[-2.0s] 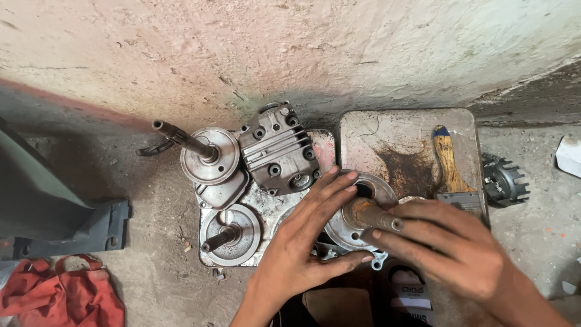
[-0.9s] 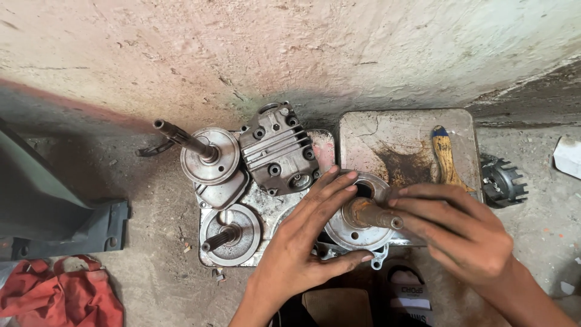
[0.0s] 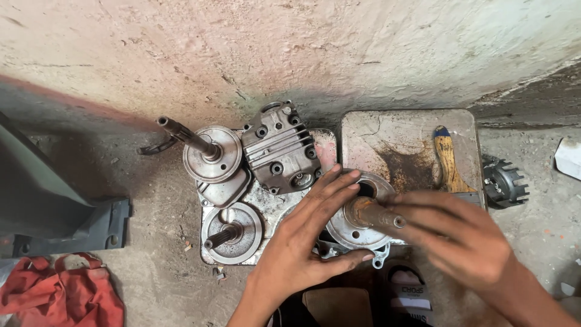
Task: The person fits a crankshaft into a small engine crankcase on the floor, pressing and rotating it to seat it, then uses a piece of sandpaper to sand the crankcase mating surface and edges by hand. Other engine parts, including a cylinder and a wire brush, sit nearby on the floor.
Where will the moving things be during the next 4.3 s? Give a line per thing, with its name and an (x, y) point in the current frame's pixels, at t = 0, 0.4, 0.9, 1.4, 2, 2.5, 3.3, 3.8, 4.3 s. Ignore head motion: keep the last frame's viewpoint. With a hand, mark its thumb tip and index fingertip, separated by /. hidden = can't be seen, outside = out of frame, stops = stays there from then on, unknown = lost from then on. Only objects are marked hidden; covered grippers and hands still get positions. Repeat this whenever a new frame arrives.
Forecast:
rusty crankshaft half with round steel disc: (365, 212) (364, 212) (362, 211) (364, 210) (375, 204) (365, 209) stops
piece of brown sandpaper: (389, 201) (393, 197) (375, 233) (387, 217) (401, 197) (369, 240) (395, 199) (373, 232) (393, 199)
left hand: (367, 260)/(356, 186) (370, 275)/(356, 186) (373, 269)/(353, 182) (371, 256)/(331, 176) (374, 259)/(343, 175) (370, 261)/(340, 170) (367, 256)/(342, 176) (367, 255)/(343, 175) (367, 260)/(345, 176)
right hand: (413, 238)/(402, 219) (418, 240)/(403, 211) (404, 247)/(383, 224) (412, 233)/(404, 214) (423, 236)/(417, 216) (399, 263)/(377, 233) (425, 231)/(409, 202) (405, 253)/(381, 225) (407, 238)/(393, 215)

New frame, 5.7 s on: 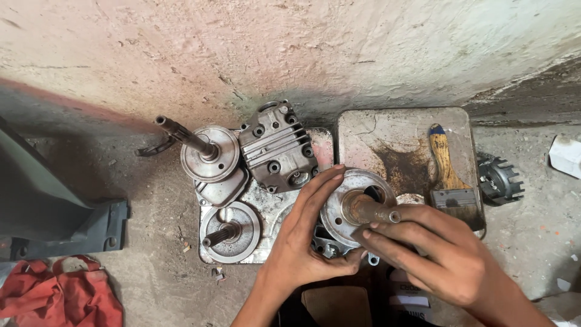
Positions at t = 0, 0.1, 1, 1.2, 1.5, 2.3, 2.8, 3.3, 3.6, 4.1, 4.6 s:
rusty crankshaft half with round steel disc: (362, 208) (362, 209) (363, 206) (363, 206) (365, 205) (364, 200) (364, 198) (369, 197) (392, 203) (415, 240) (401, 240)
piece of brown sandpaper: (362, 235) (391, 197) (365, 236) (390, 197) (391, 191) (370, 226) (398, 192) (417, 188) (443, 203) (458, 197) (462, 173)
left hand: (363, 257)/(340, 178) (364, 258)/(341, 177) (361, 256)/(341, 175) (363, 254)/(343, 176) (365, 254)/(344, 175) (365, 247)/(344, 171) (366, 245)/(344, 167) (368, 244)/(353, 163) (382, 254)/(379, 155) (422, 296)/(398, 175) (396, 225)/(399, 208)
right hand: (396, 260)/(372, 226) (416, 237)/(402, 210) (389, 260)/(371, 233) (405, 239)/(384, 218) (418, 231)/(408, 205) (405, 258)/(377, 220) (427, 226)/(408, 196) (456, 204)/(429, 182) (456, 210)/(448, 194) (463, 217)/(445, 193) (472, 185)/(462, 168)

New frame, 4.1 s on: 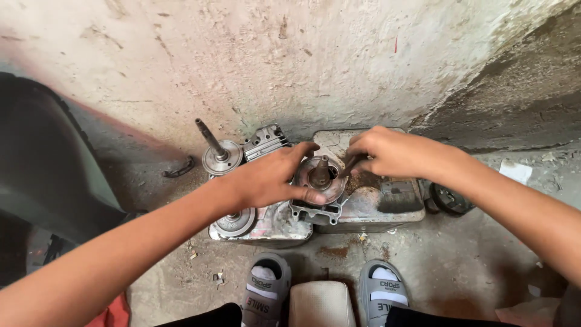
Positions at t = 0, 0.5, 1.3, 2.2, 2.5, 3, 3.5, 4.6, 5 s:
rusty crankshaft half with round steel disc: (321, 177) (317, 184) (304, 193) (313, 184) (305, 181) (307, 186) (306, 177) stops
piece of brown sandpaper: (352, 164) (360, 158) (345, 167) (335, 176) (332, 196) (337, 179) (331, 173) (329, 165) (338, 169)
left hand: (323, 202)/(312, 147) (312, 173)/(314, 164) (309, 175)/(306, 177) (317, 185)/(315, 145) (310, 180)/(303, 157) (315, 179)/(305, 161) (309, 170)/(307, 147) (308, 165)/(306, 156) (311, 176)/(304, 156)
right hand: (355, 175)/(347, 164) (366, 164)/(361, 157) (357, 167)/(350, 166) (348, 207)/(330, 192) (343, 210)/(328, 195) (354, 200)/(342, 186) (332, 194)/(323, 177) (335, 173)/(330, 158) (335, 173)/(340, 158)

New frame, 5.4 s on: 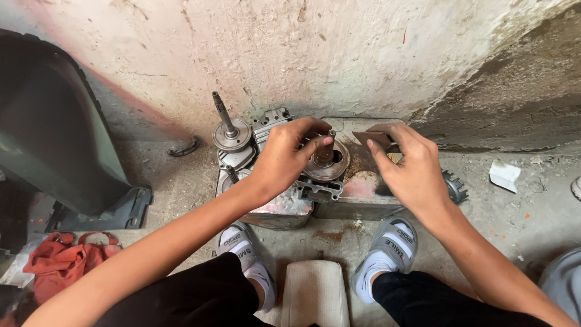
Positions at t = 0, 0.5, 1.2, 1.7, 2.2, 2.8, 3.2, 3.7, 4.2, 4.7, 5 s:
piece of brown sandpaper: (373, 142) (355, 153) (353, 156) (357, 161) (371, 151) (374, 150) (377, 150) (377, 150) (377, 155) (363, 156) (360, 159)
left hand: (329, 140)/(327, 128) (333, 145)/(337, 125) (337, 142)/(335, 134) (338, 142)/(335, 133) (336, 143)/(335, 132) (335, 145)/(333, 132) (333, 146)/(329, 134) (334, 146)/(330, 135) (335, 146)/(330, 136) (332, 150)/(333, 134) (328, 155)/(339, 140)
right hand: (372, 144)/(373, 131) (359, 162)/(353, 148) (354, 167)/(348, 153) (362, 159)/(358, 143) (372, 154)/(372, 131) (376, 156)/(378, 138) (377, 158)/(379, 140) (376, 157)/(379, 140) (375, 160)/(380, 148) (364, 163)/(361, 149) (354, 165)/(358, 148)

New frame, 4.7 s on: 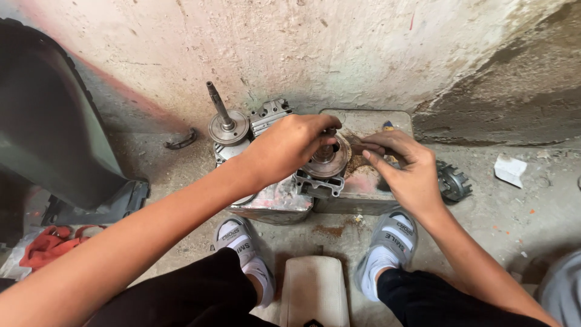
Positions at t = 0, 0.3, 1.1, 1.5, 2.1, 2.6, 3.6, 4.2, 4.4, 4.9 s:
rusty crankshaft half with round steel disc: (327, 153) (335, 157) (327, 137) (334, 149) (331, 148) (325, 154) (330, 140) (328, 136) (329, 129) (325, 132)
piece of brown sandpaper: (367, 148) (364, 151) (348, 156) (346, 168) (359, 164) (349, 155) (360, 149) (360, 153) (344, 166) (334, 181)
left hand: (334, 142)/(335, 125) (329, 148)/(341, 132) (326, 137)/(326, 126) (330, 152)/(337, 138) (334, 150)/(332, 140) (333, 152)/(327, 144) (335, 148)/(336, 136) (335, 142)/(331, 134) stops
right hand: (367, 156)/(365, 141) (357, 157)/(361, 140) (354, 165)/(348, 147) (349, 179)/(346, 158) (357, 174)/(359, 153) (346, 161)/(351, 144) (354, 155)/(361, 140) (356, 162)/(362, 143) (339, 174)/(343, 151) (329, 190)/(336, 170)

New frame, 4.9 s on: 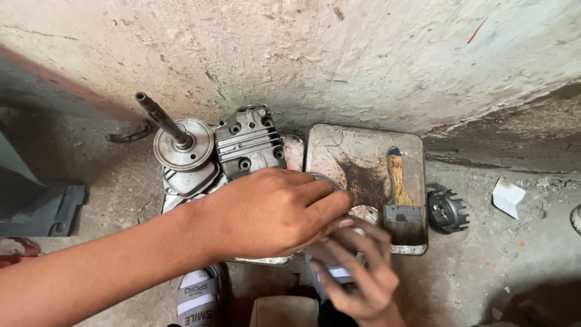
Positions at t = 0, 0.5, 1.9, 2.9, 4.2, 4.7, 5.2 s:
rusty crankshaft half with round steel disc: (320, 202) (323, 215) (313, 224) (321, 217) (308, 222) stops
piece of brown sandpaper: (325, 250) (346, 235) (346, 242) (350, 240) (333, 231) (334, 229) (337, 226)
left hand: (337, 231)/(328, 209) (345, 222)/(331, 207) (344, 228)/(320, 211) (340, 225)/(329, 205) (325, 227)/(318, 199) (322, 216)/(323, 196) (331, 221)/(337, 197)
right hand: (316, 259)/(329, 238) (336, 241)/(343, 221) (337, 243)/(342, 230) (335, 245)/(343, 219) (330, 238)/(327, 224) (352, 245)/(338, 225) (358, 234)/(338, 215)

